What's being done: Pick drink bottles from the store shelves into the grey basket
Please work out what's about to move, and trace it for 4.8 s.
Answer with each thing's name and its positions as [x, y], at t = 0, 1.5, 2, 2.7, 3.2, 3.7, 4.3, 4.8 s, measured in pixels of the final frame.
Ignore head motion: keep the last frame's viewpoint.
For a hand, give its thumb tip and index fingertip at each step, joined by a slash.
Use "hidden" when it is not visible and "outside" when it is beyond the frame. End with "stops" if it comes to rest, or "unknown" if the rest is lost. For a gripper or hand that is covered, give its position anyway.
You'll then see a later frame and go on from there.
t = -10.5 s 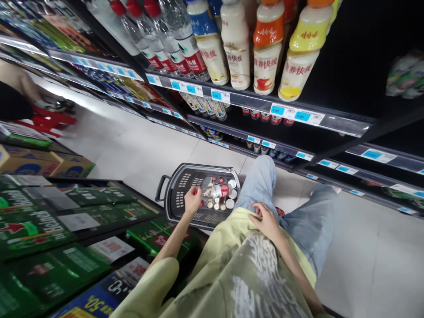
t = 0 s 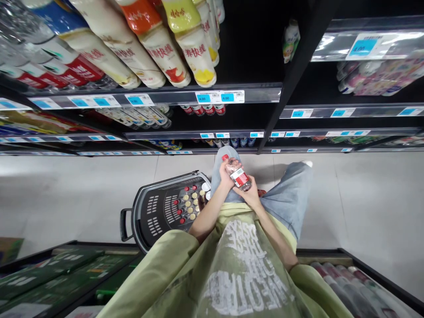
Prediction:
clear water bottle with red cap and red-white label: [237, 174] [239, 173] [236, 173] [214, 177] [162, 189] [149, 200] [166, 184] [167, 183]
left hand: [229, 158]/[233, 160] [230, 158]/[233, 160] [230, 158]/[232, 161] [221, 165]/[223, 167] [189, 192]/[185, 200] [156, 203]/[152, 209] [174, 193]/[171, 193] unknown

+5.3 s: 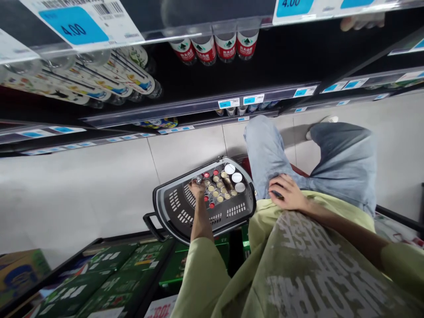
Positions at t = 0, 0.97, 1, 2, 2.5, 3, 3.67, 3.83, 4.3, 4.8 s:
clear water bottle with red cap and red-white label: [200, 182] [220, 196] stops
clear water bottle with red cap and red-white label: hidden hidden hidden [267, 40] [255, 39] [258, 48] [321, 141] [325, 160] [310, 158] [300, 151]
right hand: [271, 191]/[270, 193] [282, 190]/[281, 193] [283, 189]/[282, 193] [288, 181]/[287, 185] [295, 174]/[295, 180] [286, 177]/[282, 178] [302, 170]/[299, 147] [309, 173]/[307, 151] [313, 171]/[296, 174] [308, 162]/[289, 163]

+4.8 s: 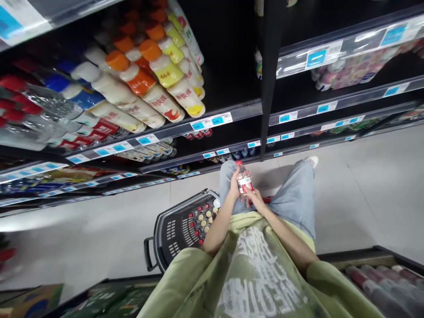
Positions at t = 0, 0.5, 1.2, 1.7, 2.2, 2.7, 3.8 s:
right hand: [244, 186]/[242, 190] [239, 193]/[248, 184] [251, 182]/[242, 197] [244, 186]/[243, 194] [241, 191]/[251, 185] [244, 190]/[250, 183] [240, 193]/[246, 180]

